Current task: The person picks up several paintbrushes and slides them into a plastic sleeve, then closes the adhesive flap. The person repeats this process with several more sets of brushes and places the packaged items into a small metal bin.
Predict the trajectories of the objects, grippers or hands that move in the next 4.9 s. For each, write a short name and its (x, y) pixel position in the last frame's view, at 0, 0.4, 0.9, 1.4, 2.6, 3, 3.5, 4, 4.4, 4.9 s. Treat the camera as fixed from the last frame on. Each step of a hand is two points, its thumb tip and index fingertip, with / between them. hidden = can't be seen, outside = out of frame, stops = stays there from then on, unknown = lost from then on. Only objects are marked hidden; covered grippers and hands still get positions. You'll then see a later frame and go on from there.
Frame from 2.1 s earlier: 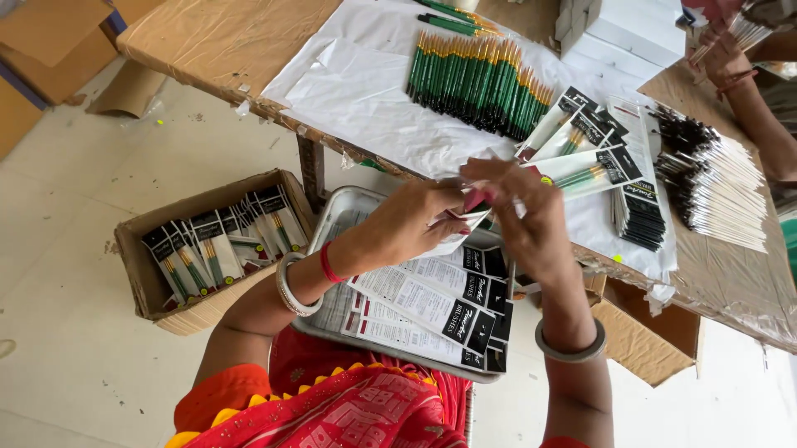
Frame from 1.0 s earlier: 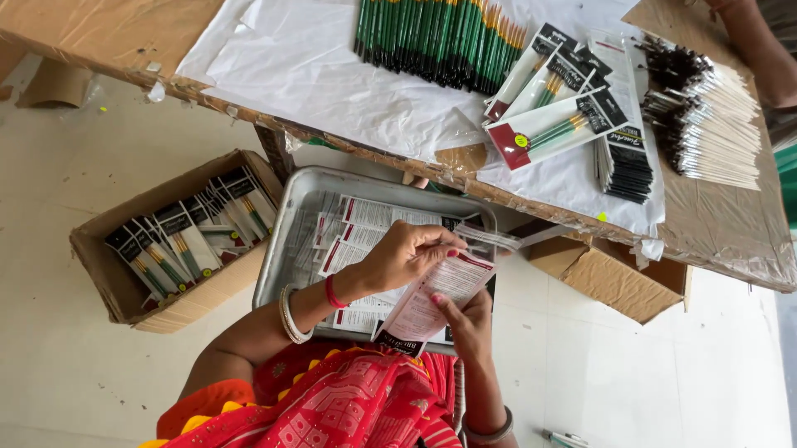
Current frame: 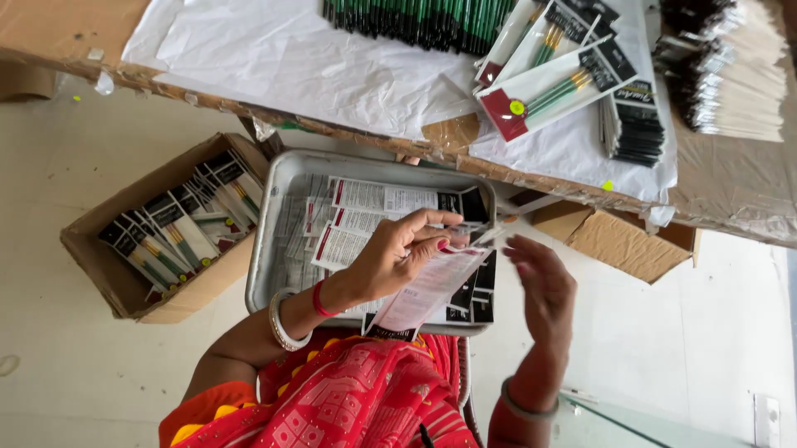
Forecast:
paintbrush packet: (423, 289) (427, 294) (420, 287) (557, 45) (566, 36) stops
paintbrush packet: hidden hidden hidden (408, 254) (422, 258) (409, 281) (423, 250) (419, 290) (402, 290) (426, 268)
left hand: (441, 242)/(458, 222) (430, 262)/(444, 252) (413, 255)/(418, 252) (345, 197)/(355, 192) (426, 212)/(434, 199) (455, 239)/(474, 216) (406, 239)/(424, 220) (400, 277)/(404, 272) (395, 254)/(408, 255) (387, 236)/(390, 238)
right hand: (519, 262)/(515, 242) (488, 263)/(492, 265) (458, 270)/(460, 231) (553, 147)/(556, 120) (416, 285)/(415, 266) (470, 236)/(477, 208) (570, 246)/(566, 243) (469, 281)/(467, 275) (469, 264)/(468, 258) (436, 293)/(437, 289)

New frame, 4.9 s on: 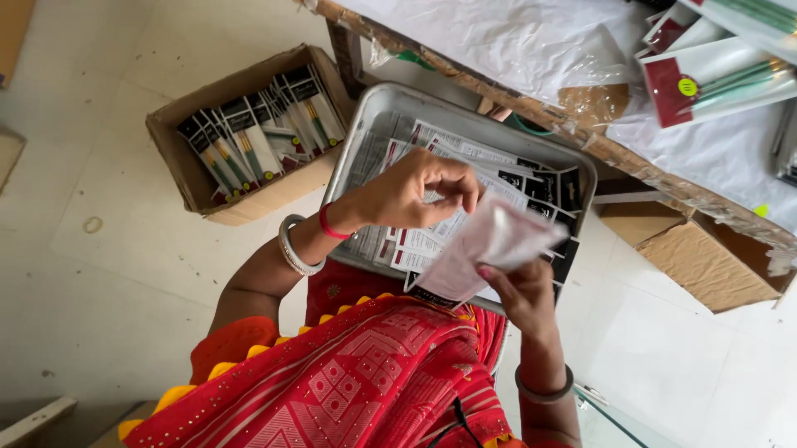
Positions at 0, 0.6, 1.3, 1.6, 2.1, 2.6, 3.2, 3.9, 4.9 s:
paintbrush packet: (486, 249) (734, 95) stops
paintbrush packet: hidden (460, 213) (482, 231) (483, 243) (523, 246) (485, 225) (471, 240) (787, 155) (769, 10)
paintbrush packet: hidden hidden hidden hidden hidden hidden hidden (462, 237) (508, 246)
left hand: (461, 207)/(464, 211) (413, 174)/(419, 177) (477, 238)/(495, 181) (500, 203)/(510, 203) (517, 238)/(539, 225) (481, 201)/(499, 179) (455, 229)/(475, 226) (410, 180)/(424, 171) (530, 219)/(546, 211)
right hand: (489, 276)/(491, 273) (479, 203)/(483, 176) (471, 267)/(483, 245) (569, 249)/(587, 249) (571, 219)/(575, 209) (530, 226)/(537, 222) (549, 248)/(538, 240) (758, 150)/(779, 95) (508, 254)/(541, 218)

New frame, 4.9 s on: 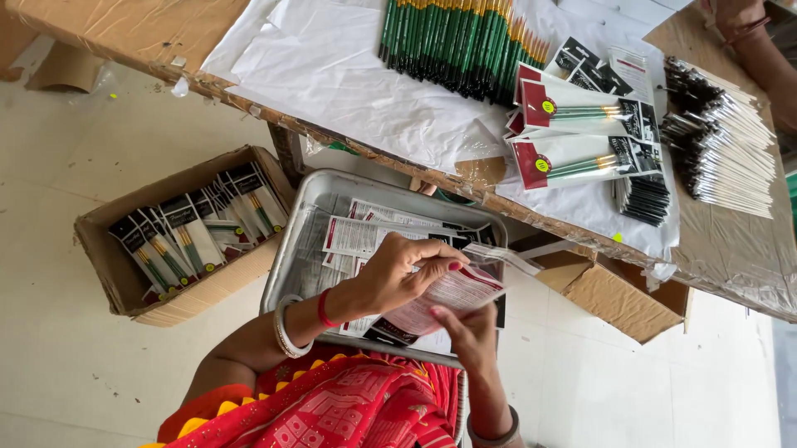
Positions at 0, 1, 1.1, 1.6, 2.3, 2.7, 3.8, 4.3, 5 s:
paintbrush packet: (446, 299) (427, 303) (431, 299) (425, 307) (642, 308) (597, 148) stops
paintbrush packet: hidden hidden hidden hidden hidden hidden (376, 274) (440, 298) (449, 310)
left hand: (453, 270)/(465, 262) (435, 267)/(451, 247) (436, 265)/(450, 249) (416, 280)/(431, 274) (376, 225)/(384, 222) (349, 228)/(355, 215) (371, 275)/(375, 265) (437, 269)/(448, 265) (462, 290)/(473, 275)
right hand: (444, 305)/(467, 270) (536, 288)/(532, 271) (494, 292)/(496, 272) (486, 287)/(484, 287) (524, 297)/(525, 281) (476, 255)/(472, 236) (393, 275)/(387, 248) (421, 312)/(425, 293) (482, 273)/(487, 254)

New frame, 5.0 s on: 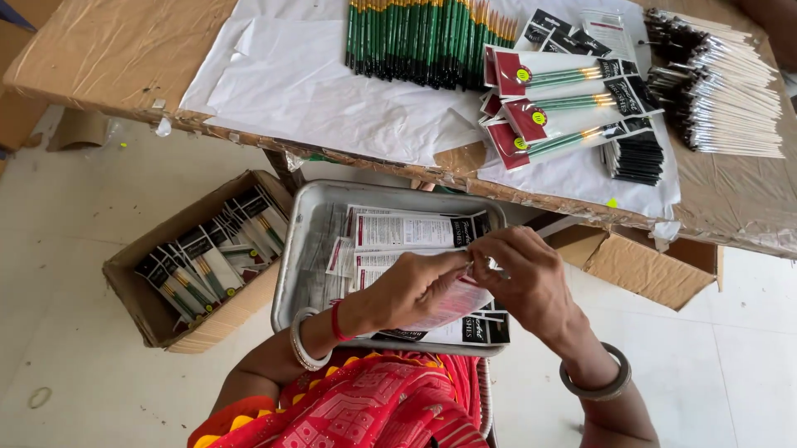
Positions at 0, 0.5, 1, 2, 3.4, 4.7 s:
paintbrush packet: (446, 302) (426, 306) (420, 313) (649, 271) (527, 140) (527, 140)
paintbrush packet: hidden hidden hidden (424, 301) (451, 280) (442, 329)
left hand: (460, 282)/(469, 265) (421, 266)/(432, 248) (406, 286)/(418, 279) (352, 250)/(356, 255) (450, 263)/(465, 249) (432, 312)/(432, 309)
right hand: (476, 262)/(477, 243) (496, 283)/(494, 263) (472, 283)/(471, 284) (586, 230)/(595, 219) (490, 279)/(519, 261) (494, 311)/(496, 314)

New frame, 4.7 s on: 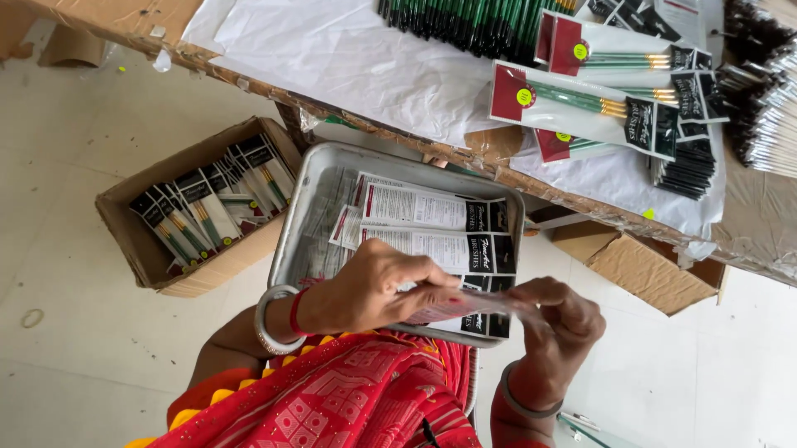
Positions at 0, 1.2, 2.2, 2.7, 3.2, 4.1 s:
paintbrush packet: (455, 305) (665, 296) (616, 104) stops
paintbrush packet: hidden (435, 253) (463, 259) (458, 265) (472, 279) (430, 291)
left hand: (448, 287)/(448, 284) (392, 228)/(396, 225) (415, 270)/(393, 227) (473, 230)/(488, 222) (461, 267)/(488, 251) (420, 268)/(435, 265)
right hand: (514, 293)/(515, 296) (573, 282)/(588, 276) (439, 273)/(443, 246) (521, 243)/(543, 231) (569, 253)/(573, 240) (498, 270)/(492, 272)

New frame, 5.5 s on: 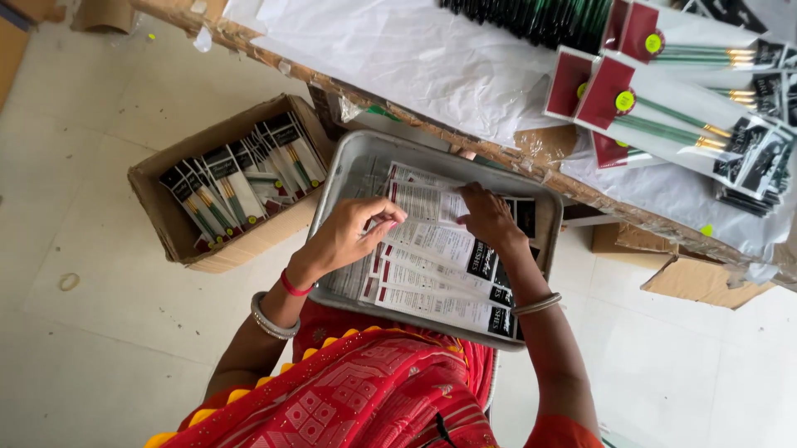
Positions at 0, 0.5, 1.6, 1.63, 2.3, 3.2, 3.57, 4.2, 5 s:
paintbrush packet: (442, 209) (471, 212) (521, 296) (514, 293) (464, 294) (463, 282) outside (713, 83) (713, 83)
paintbrush packet: hidden hidden hidden hidden hidden hidden (463, 251) (437, 249) (465, 299)
left hand: (393, 227)/(399, 218) (318, 180)/(314, 152) (495, 279)/(518, 262) (491, 275)/(516, 257) (458, 267)/(473, 263) (428, 255)/(429, 255) (392, 248)/(398, 250) (380, 249)/(386, 249) (481, 252)/(494, 239)
right hand: (457, 220)/(457, 193) (470, 246)/(471, 230) (638, 269)/(634, 261) (659, 274)/(655, 267) (525, 272)/(527, 273) (467, 289)/(464, 278) (770, 155)/outside (453, 269)/(457, 236) (484, 282)/(491, 259)

